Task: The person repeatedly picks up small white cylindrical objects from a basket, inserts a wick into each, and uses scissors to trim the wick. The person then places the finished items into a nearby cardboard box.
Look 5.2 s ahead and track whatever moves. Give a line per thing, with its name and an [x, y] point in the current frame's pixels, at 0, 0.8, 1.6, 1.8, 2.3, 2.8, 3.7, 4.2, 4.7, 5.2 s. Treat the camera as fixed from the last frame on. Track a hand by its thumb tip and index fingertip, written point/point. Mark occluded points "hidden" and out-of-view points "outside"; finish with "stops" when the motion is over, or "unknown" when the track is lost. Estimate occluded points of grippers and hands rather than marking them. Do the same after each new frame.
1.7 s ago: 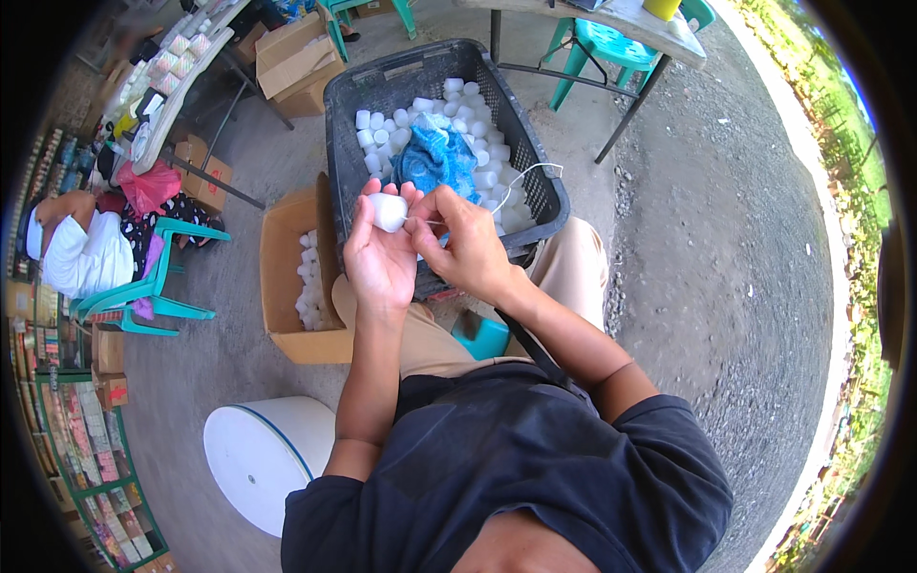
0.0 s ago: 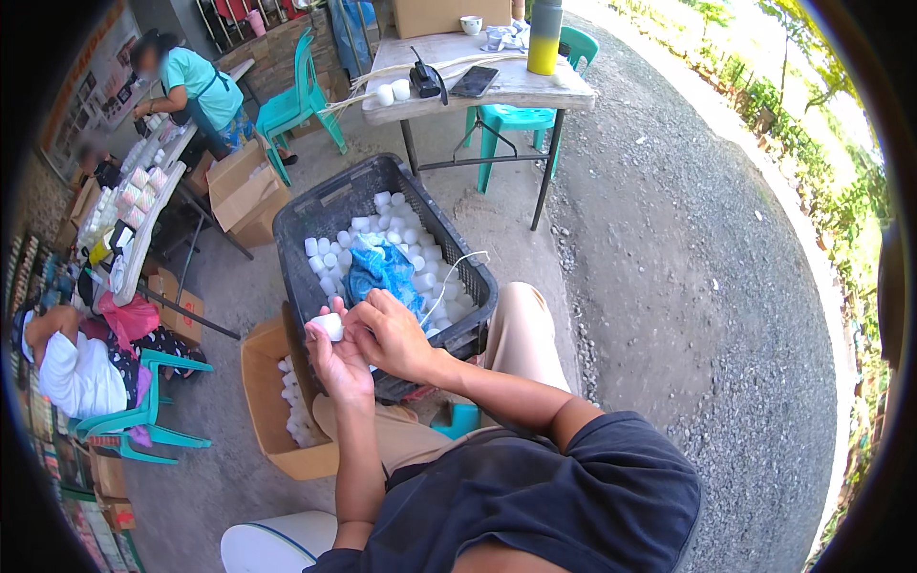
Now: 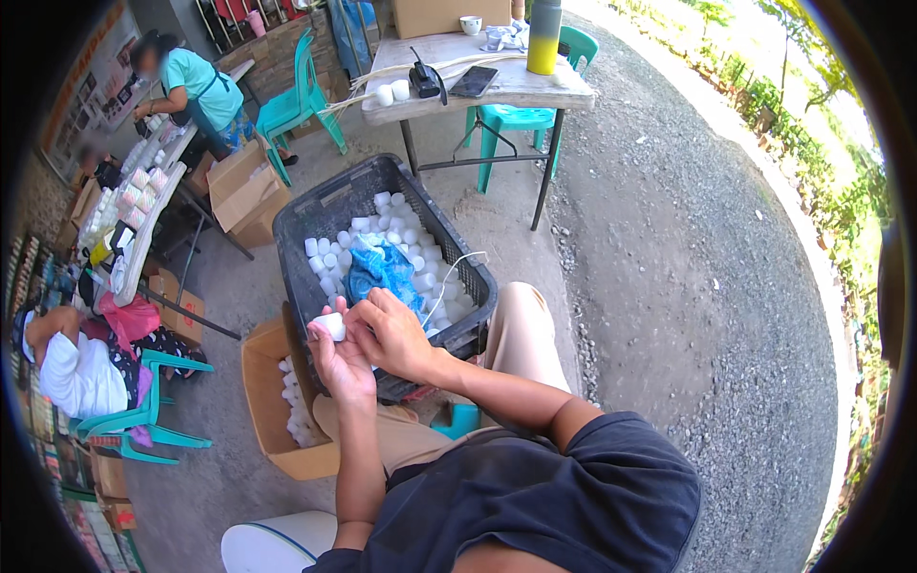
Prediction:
small white candle: [330, 327] [351, 316] [357, 329] [361, 342] [355, 336] [352, 335] [360, 337] [350, 328] [283, 346] [311, 347]
long white wick string: [441, 289] [441, 291] [442, 278] [442, 281] [436, 286] [437, 284] [432, 290] [406, 332] [390, 343] [379, 344]
left hand: [308, 326]/[324, 313] [345, 317]/[341, 302] [347, 309]/[356, 309] [357, 313]/[364, 317] [368, 318]/[364, 318] [363, 317]/[358, 317] [371, 317]/[371, 316] [326, 313]/[341, 306] [261, 350]/[289, 326] [327, 346]/[316, 327]
right hand: [359, 330]/[359, 321] [369, 332]/[369, 309] [371, 301]/[373, 298] [375, 319]/[375, 314] [377, 319]/[378, 316] [374, 313]/[376, 311] [380, 312]/[388, 300] [377, 301]/[373, 289] [373, 340]/[375, 337] [381, 316]/[383, 313]

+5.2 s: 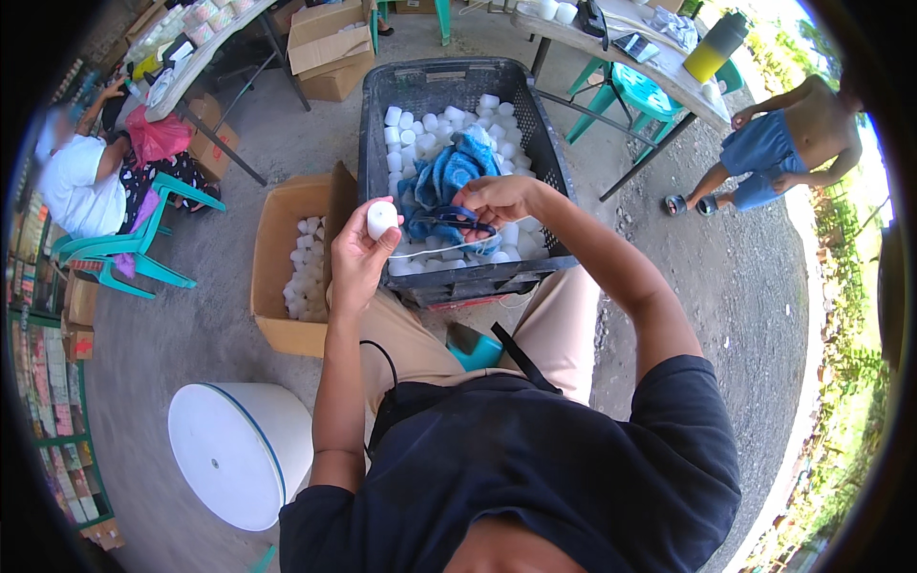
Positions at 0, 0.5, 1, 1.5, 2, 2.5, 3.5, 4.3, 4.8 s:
small white candle: [381, 219] [434, 212] [443, 216] [380, 183] [375, 183] [275, 232] hidden hidden hidden
small white candle: [546, 7] [546, 7] [546, 7] [546, 7] [546, 7] [546, 7] [546, 7] [537, 11] [511, 56]
long white wick string: [461, 246] [477, 250] [477, 253] [469, 234] [503, 237] [443, 212] [494, 213] [486, 219] [486, 219]
blue-handled scissors: [450, 221] [534, 139] [553, 172] [537, 204] [454, 256] [462, 187] [475, 181] stops
left hand: [403, 225]/[393, 200] [447, 223]/[443, 205] [455, 226]/[445, 201] [386, 189]/[400, 170] [375, 199]/[380, 164] [264, 229]/[285, 232] [425, 208]/[423, 205] [544, 21]/[530, 2] [514, 72]/[513, 40]
right hand: [460, 216]/[456, 213] [492, 176]/[499, 119] [502, 207]/[518, 145] [509, 214]/[498, 192] [451, 224]/[422, 248] [462, 193]/[472, 181] [730, 117]/[731, 108] [715, 147]/[721, 141] [623, 160]/[613, 139]

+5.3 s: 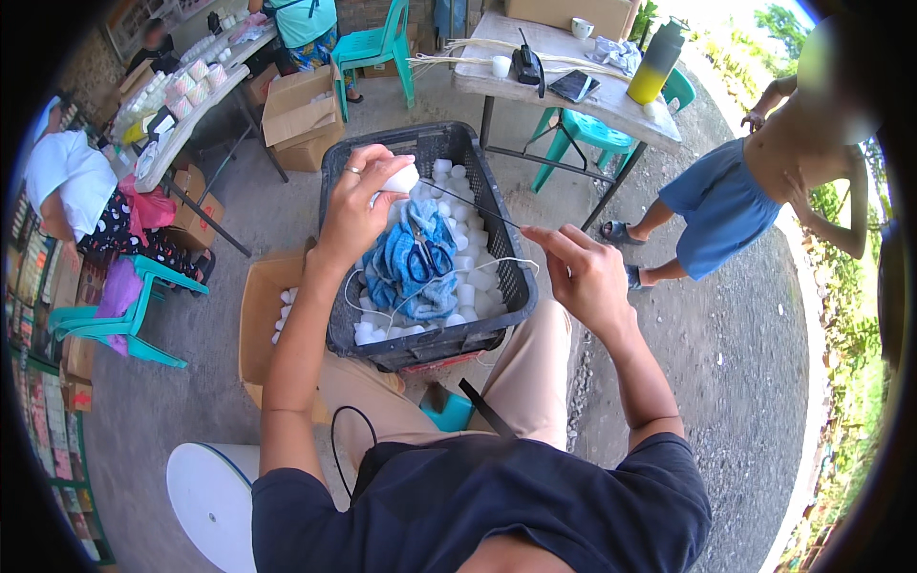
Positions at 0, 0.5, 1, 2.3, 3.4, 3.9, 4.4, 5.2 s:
small white candle: [400, 178] [357, 216] [367, 230] [346, 254] [362, 283] [381, 308] [380, 291] [378, 292]
long white wick string: [437, 279] [437, 279] [437, 279] [437, 279] [404, 303] [452, 247] [461, 234] [464, 243]
thin metal rod: [473, 205] [430, 253] [425, 262] [445, 220] stops
left hand: [397, 193]/[413, 161] [335, 201]/[360, 195] [358, 221]/[369, 208] [318, 221]/[345, 228] [372, 250]/[375, 255] [354, 253]/[376, 281] [368, 288]/[384, 266] [352, 293]/[375, 269]
right hand: [557, 253]/[531, 234] [512, 296]/[491, 281] [496, 306]/[476, 290] [451, 243]/[442, 236] [394, 263]/[385, 257] [405, 269]/[408, 269] [420, 279]/[422, 273] [416, 297]/[416, 288]

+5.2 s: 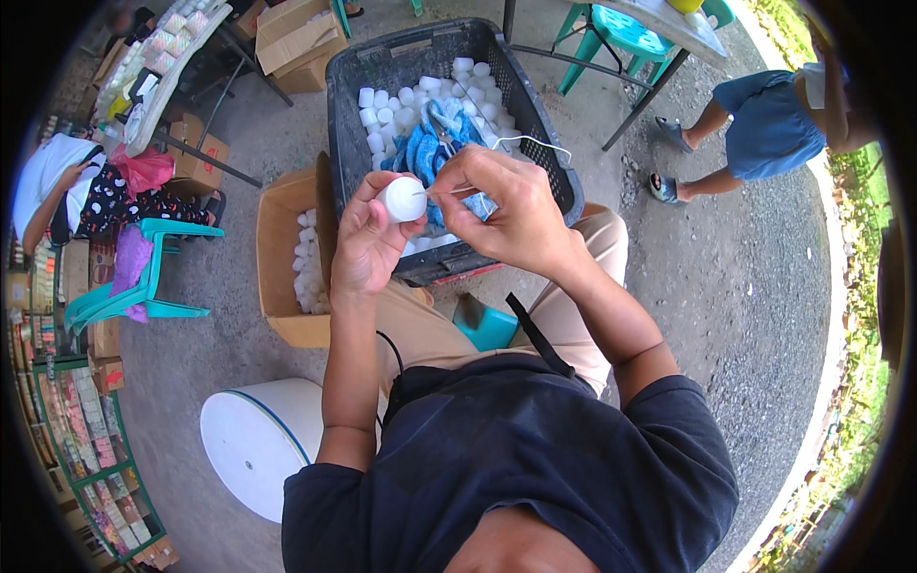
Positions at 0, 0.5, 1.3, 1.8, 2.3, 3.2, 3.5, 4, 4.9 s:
small white candle: [404, 199] [392, 185] [422, 214] [420, 224] [400, 212] [433, 226] [431, 227] [418, 230] [384, 194]
long white wick string: [502, 139] [498, 142] [453, 217] [440, 236] [441, 218] [508, 178] [511, 178] [511, 175] [463, 221]
left hand: [371, 205]/[397, 174] [372, 192]/[380, 166] [422, 204]/[427, 180] [415, 186]/[428, 193] [428, 194]/[419, 195] [421, 181]/[427, 185] [416, 178]/[428, 180] [394, 188]/[407, 182] [386, 203]/[391, 177]
right hand: [451, 203]/[452, 191] [449, 196]/[440, 183] [446, 179]/[426, 177] [447, 194]/[443, 192] [434, 193]/[436, 188] [438, 199]/[443, 195] [443, 201]/[449, 196] [445, 214]/[451, 202] [452, 170]/[461, 137]

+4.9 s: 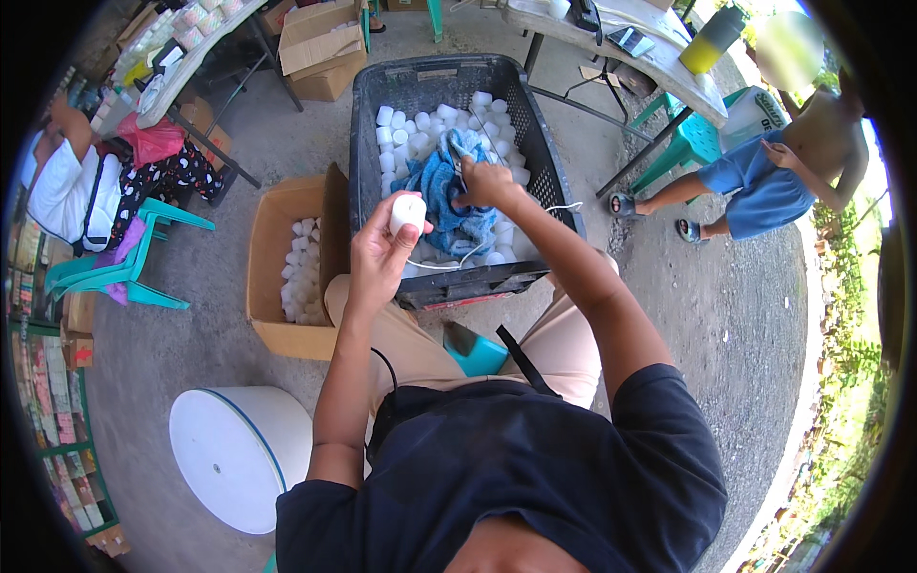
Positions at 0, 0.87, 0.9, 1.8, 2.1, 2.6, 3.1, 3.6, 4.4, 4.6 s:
small white candle: [408, 215] [428, 223] [427, 220] [364, 188] [372, 203] [285, 241] hidden hidden hidden hidden
small white candle: [559, 7] [559, 7] [559, 7] [559, 7] [559, 7] [559, 7] [559, 7] [559, 7] [550, 13] [460, 52]
long white wick string: [476, 251] [468, 258] [462, 257] [485, 222] [494, 229] [424, 214] [436, 229] [462, 219] stops
blue-handled scissors: [458, 175] [507, 188] [534, 173] [466, 278] [438, 258] [428, 162] [424, 204] stops
thin metal rod: [487, 143] [487, 143] [487, 143] [487, 143] [487, 143] [487, 143] [493, 132] [497, 124] [516, 109] [546, 98]
left hand: [412, 224]/[415, 199] [437, 225]/[432, 202] [437, 226]/[433, 202] [362, 199]/[369, 165] [364, 218]/[368, 178] [268, 245]/[295, 234] [305, 171]/[316, 161] [456, 134]/[443, 131] [544, 27]/[533, 5] [439, 50]/[456, 52]
right hand: [461, 200]/[472, 170] [480, 215]/[493, 154] [500, 204]/[519, 140] [471, 269]/[440, 274] [448, 246]/[414, 262] [425, 177]/[443, 171] [482, 137]/[477, 133] [490, 155]/[491, 148] [507, 136]/[506, 127] [546, 141]/[540, 123]

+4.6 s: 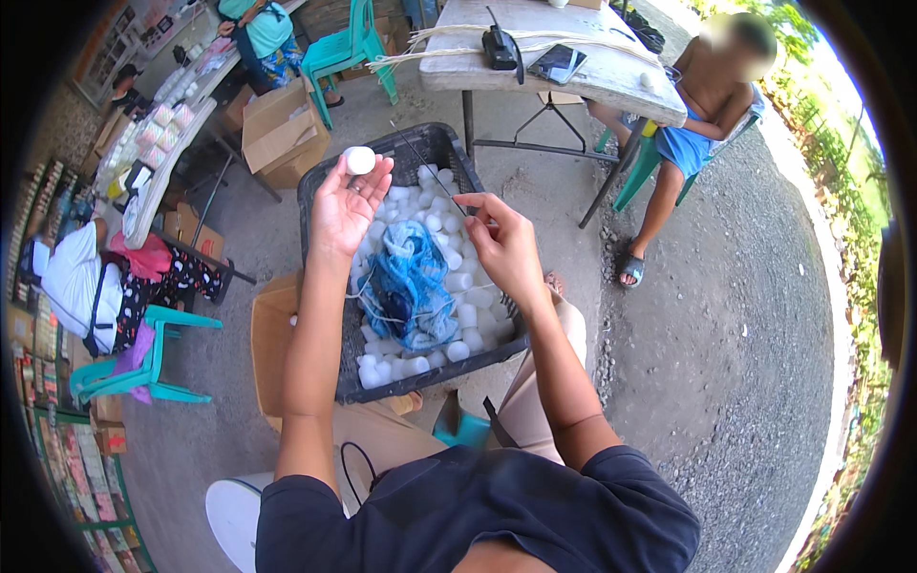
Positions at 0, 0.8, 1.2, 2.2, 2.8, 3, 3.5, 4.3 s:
small white candle: [360, 160] [330, 252] [358, 271] [336, 275] [314, 304] [344, 336] [366, 337] [361, 349]
long white wick string: [408, 322] [408, 322] [408, 322] [408, 322] [463, 295] [451, 302] [406, 318] [467, 338]
thin metal rod: [447, 192] [373, 338] [392, 330] [430, 213] [431, 231] stops
left hand: [349, 156]/[369, 149] [316, 231]/[334, 218] [319, 255]/[353, 242] [310, 268]/[323, 260] [290, 277]/[302, 269] [319, 293]/[348, 296] [382, 300]/[389, 307] [384, 366]/[346, 321]
right hand: [474, 225]/[465, 206] [474, 347]/[457, 333] [452, 331]/[449, 329] [443, 241]/[442, 234] [368, 302]/[363, 289] [364, 286]/[353, 278] [385, 278]/[380, 264] [393, 336]/[389, 339]

